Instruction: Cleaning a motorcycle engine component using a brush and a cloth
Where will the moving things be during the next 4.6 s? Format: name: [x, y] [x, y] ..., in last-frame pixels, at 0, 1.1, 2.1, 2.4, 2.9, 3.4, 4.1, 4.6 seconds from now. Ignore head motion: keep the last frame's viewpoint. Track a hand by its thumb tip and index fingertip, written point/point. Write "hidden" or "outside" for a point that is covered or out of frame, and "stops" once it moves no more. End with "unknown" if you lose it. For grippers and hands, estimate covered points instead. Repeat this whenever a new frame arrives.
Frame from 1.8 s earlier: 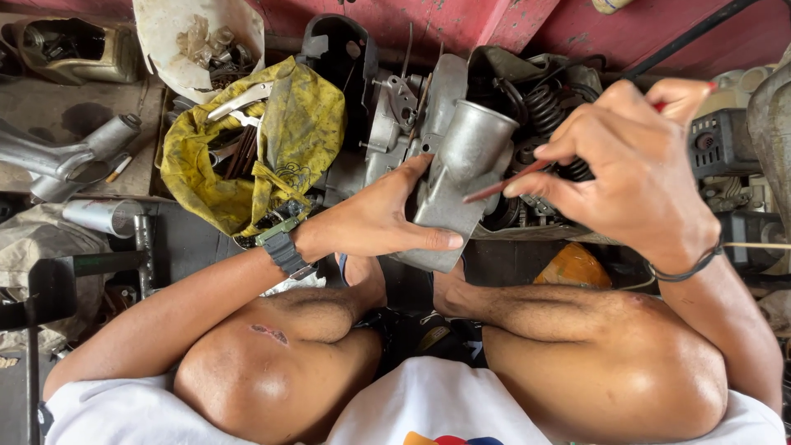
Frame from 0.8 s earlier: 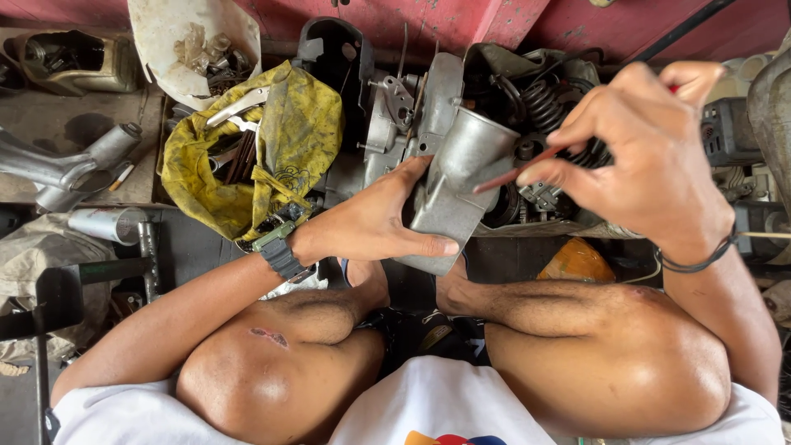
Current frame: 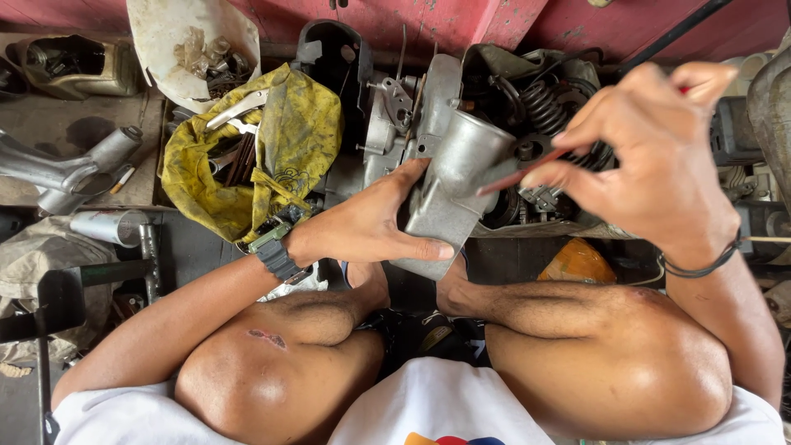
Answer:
silver metal engine cover: [452, 194] [457, 200] [455, 201] [456, 199] [451, 191] [447, 179] [447, 180] [444, 169]
red-handled brush: [540, 163] [548, 168] [549, 152] [551, 150] [511, 177] [510, 164] [493, 164] [515, 132]
left hand: [442, 254]/[441, 175] [438, 262]/[442, 175] [440, 260]/[439, 178] [442, 256]/[440, 174] [440, 247]/[428, 165] [439, 237]/[420, 159] [442, 233]/[415, 149] [437, 229]/[417, 141]
right hand: [518, 181]/[574, 153] [528, 189]/[581, 155] [527, 173]/[583, 142] [529, 172]/[586, 143] [493, 194]/[535, 167] [488, 176]/[544, 149] [484, 163]/[532, 155] [523, 136]/[556, 138]

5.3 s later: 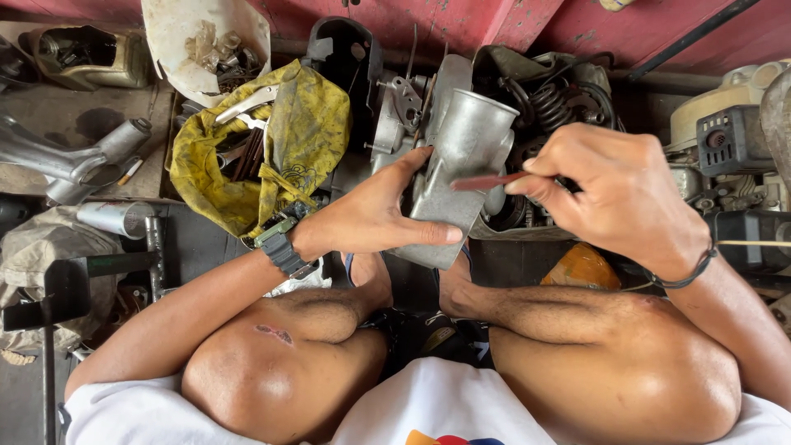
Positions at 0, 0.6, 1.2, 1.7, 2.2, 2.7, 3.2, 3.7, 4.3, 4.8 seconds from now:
silver metal engine cover: [456, 173] [456, 184] [458, 192] [461, 198] [458, 202] [458, 204] stops
red-handled brush: [508, 178] [524, 173] [524, 183] [547, 176] [547, 174] [524, 191] [554, 172] [536, 188] [529, 194] [534, 187]
left hand: [447, 240]/[430, 154] [447, 243]/[449, 168] [447, 250]/[448, 170] [444, 256]/[448, 170] [441, 259]/[447, 175] [442, 259]/[447, 179] [439, 261]/[439, 176] [440, 263]/[442, 181] [442, 265]/[442, 186] [433, 265]/[438, 186]
right hand: [514, 182]/[537, 172] [540, 170]/[552, 165] [529, 181]/[544, 175] [523, 191]/[569, 167] [528, 200]/[569, 163] [509, 214]/[549, 186] [537, 199]/[581, 163] [523, 213]/[563, 177] [520, 217]/[556, 183] [520, 214]/[560, 173]

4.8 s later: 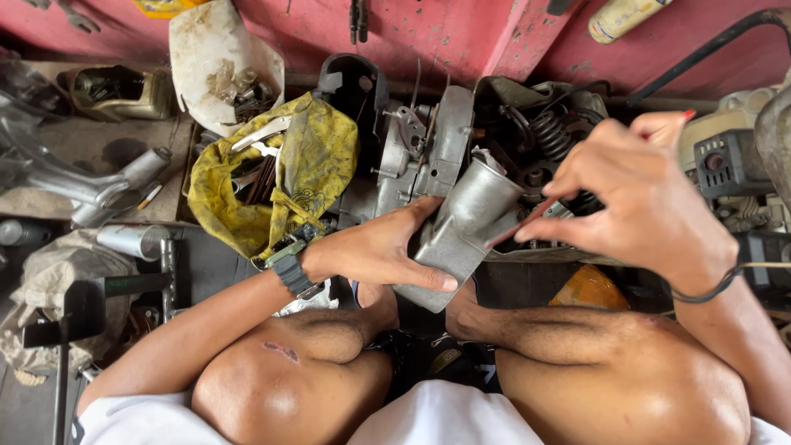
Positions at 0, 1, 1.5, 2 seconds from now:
silver metal engine cover: [460, 231] [415, 222] stops
red-handled brush: [536, 213] [526, 178] [525, 173] [534, 173]
left hand: [440, 288]/[444, 211] [403, 289]/[406, 227] stops
right hand: [524, 238]/[561, 200] [522, 199]/[540, 149] [525, 184]/[544, 140] [545, 184]/[515, 165]

